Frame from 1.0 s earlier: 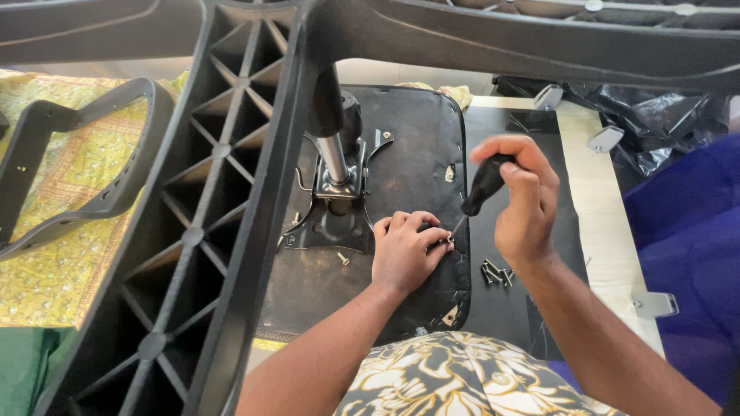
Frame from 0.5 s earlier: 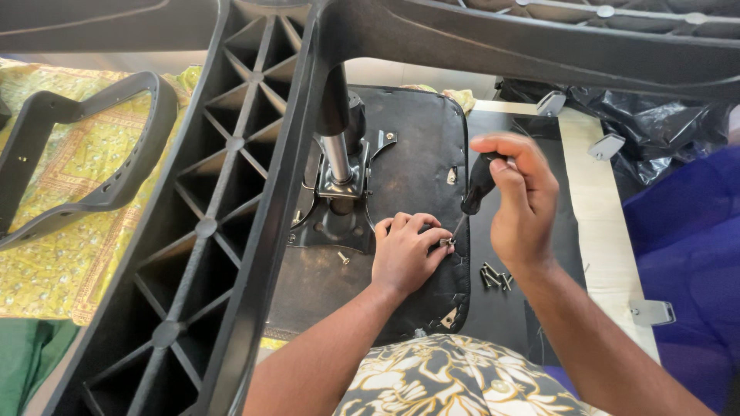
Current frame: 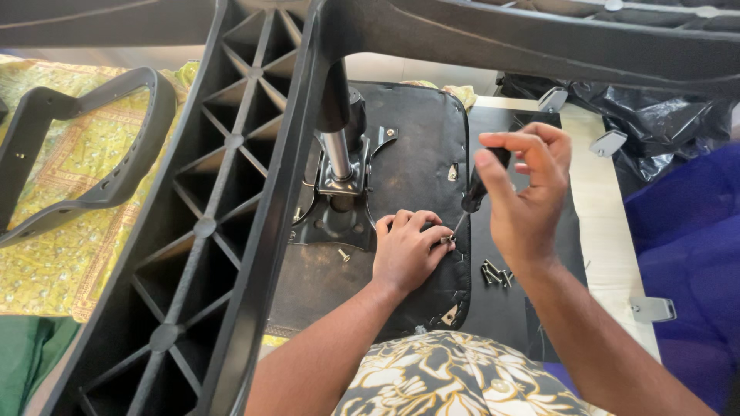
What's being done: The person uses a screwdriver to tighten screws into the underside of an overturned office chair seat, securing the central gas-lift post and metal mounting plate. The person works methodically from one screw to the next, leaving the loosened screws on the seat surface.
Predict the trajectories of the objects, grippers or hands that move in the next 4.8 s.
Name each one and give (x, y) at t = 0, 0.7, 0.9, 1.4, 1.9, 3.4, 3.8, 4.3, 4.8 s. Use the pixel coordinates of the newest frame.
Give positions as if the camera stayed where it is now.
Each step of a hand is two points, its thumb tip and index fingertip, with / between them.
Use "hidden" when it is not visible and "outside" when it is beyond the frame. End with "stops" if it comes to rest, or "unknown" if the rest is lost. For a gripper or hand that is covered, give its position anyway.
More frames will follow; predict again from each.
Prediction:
black-handled screwdriver: (478, 191) (492, 193) (494, 196) (481, 192) (530, 178) (491, 141) (489, 142) (486, 144) (482, 137)
silver screw: (451, 239) (452, 240) (449, 242) (451, 242) (449, 241) (418, 266) stops
left hand: (451, 246)/(448, 239) (451, 249)/(448, 240) (451, 249)/(449, 240) (452, 248)/(449, 240) (454, 246)/(450, 243) (443, 193)/(429, 194) (462, 185)/(440, 164) (456, 186)/(444, 167) (447, 182)/(444, 170)
right hand: (490, 156)/(487, 147) (516, 155)/(508, 133) (504, 161)/(506, 149) (486, 168)/(483, 136) (559, 147)/(574, 123) (492, 122)/(501, 95) (486, 125)/(497, 96) (485, 123)/(495, 90) (487, 110)/(497, 77)

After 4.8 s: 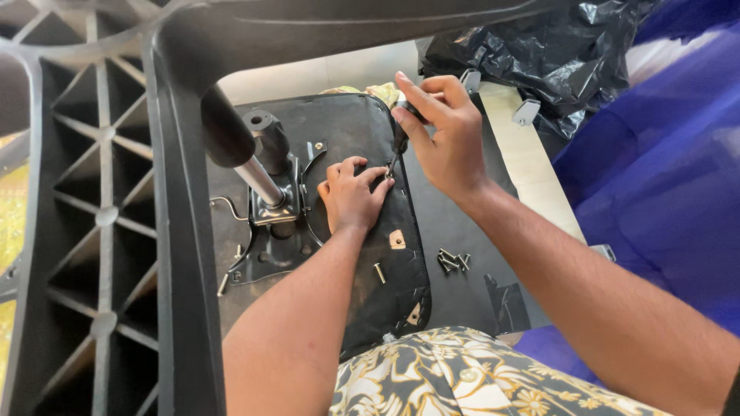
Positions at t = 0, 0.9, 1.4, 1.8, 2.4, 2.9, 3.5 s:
right hand: (399, 112)/(399, 78) (390, 116)/(390, 85) (394, 110)/(388, 79) (397, 103)/(387, 76) (393, 107)/(385, 91) (383, 100)/(383, 82) (386, 100)/(371, 81)

